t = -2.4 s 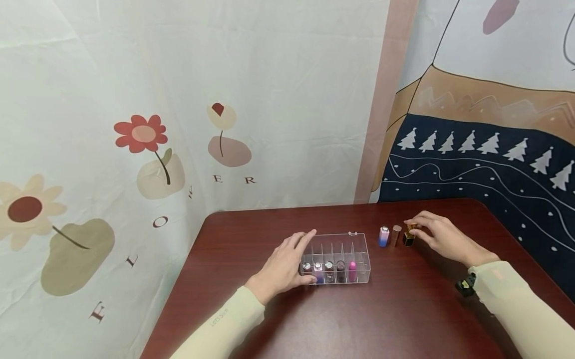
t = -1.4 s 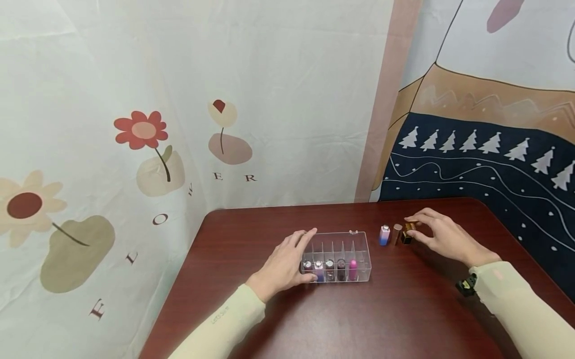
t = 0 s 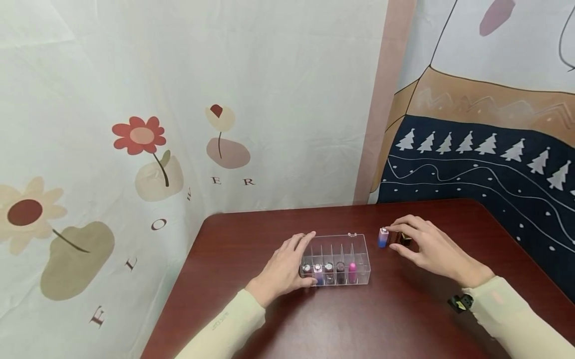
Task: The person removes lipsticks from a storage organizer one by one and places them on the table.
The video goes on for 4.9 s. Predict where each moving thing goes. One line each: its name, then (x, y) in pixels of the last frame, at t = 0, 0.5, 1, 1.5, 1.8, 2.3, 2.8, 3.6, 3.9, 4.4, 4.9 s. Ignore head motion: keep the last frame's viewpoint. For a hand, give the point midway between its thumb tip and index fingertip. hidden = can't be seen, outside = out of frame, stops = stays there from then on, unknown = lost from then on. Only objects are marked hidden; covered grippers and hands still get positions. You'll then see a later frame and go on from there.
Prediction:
pink lipstick: (353, 272) (353, 272) (353, 272) (353, 272) (353, 272) (353, 272) (353, 272) (353, 270) (352, 269) (354, 264) (359, 259)
right hand: (383, 241) (367, 253) (352, 265) (345, 267) (343, 266) (344, 266) (344, 268) (344, 267) (343, 264) (346, 260) (352, 254)

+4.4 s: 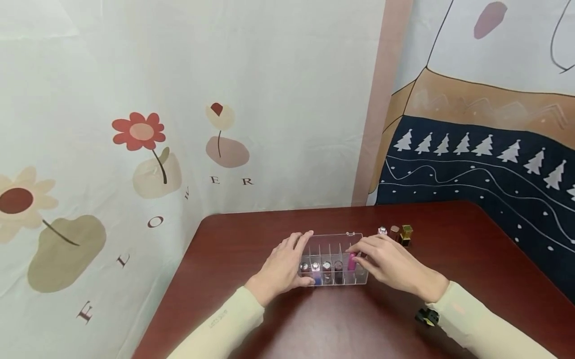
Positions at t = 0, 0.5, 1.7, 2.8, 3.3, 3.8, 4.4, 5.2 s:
pink lipstick: (352, 262) (357, 257) (374, 240) (412, 228) (422, 228) (425, 231) (423, 234) (420, 236)
right hand: (344, 259) (350, 252) (370, 235) (408, 221) (419, 221) (418, 225) (415, 226) (411, 229)

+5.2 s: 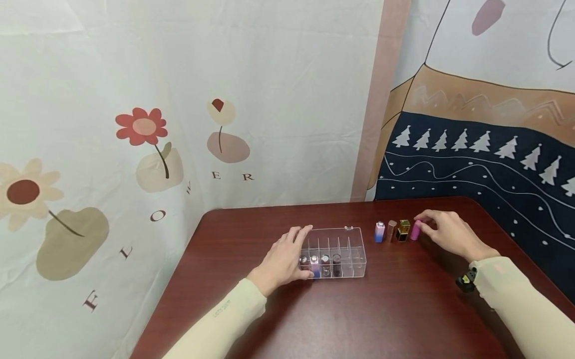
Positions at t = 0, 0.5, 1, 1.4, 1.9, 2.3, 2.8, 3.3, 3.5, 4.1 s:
right hand: (409, 224) (407, 221) (394, 217) (381, 221) (363, 229) (349, 240) (337, 252) (329, 258) stops

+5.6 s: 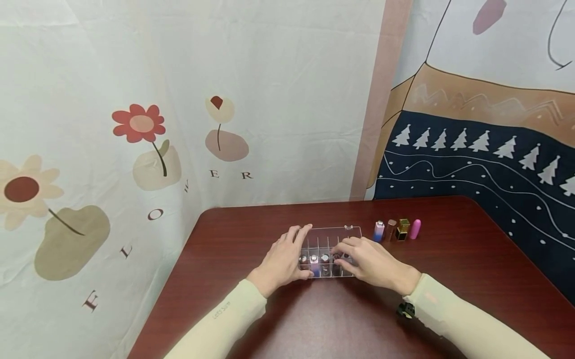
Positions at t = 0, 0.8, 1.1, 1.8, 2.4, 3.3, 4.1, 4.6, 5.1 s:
black lipstick: (336, 265) (336, 263) (336, 258) (347, 246) (365, 233) (383, 232) (383, 243) stops
right hand: (326, 260) (328, 258) (329, 255) (342, 241) (363, 228) (380, 227) (377, 236) stops

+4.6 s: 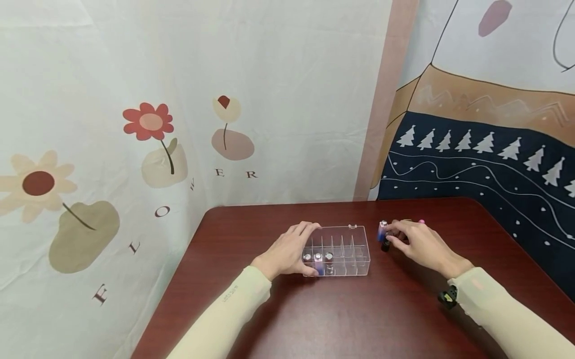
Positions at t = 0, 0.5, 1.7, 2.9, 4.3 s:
right hand: (380, 236) (379, 235) (359, 237) (322, 255) (321, 262)

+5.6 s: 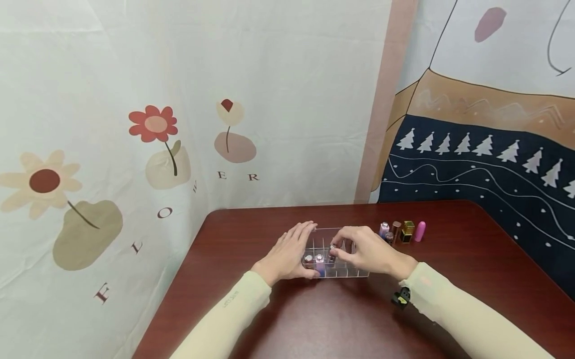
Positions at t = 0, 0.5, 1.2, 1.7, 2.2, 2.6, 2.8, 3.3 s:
silver lipstick: (332, 255) (337, 250) (352, 242) (368, 233) (383, 229) (398, 227) (403, 227) (406, 233)
right hand: (324, 252) (329, 246) (346, 238) (363, 230) (380, 223) (395, 219) (400, 219) (402, 225)

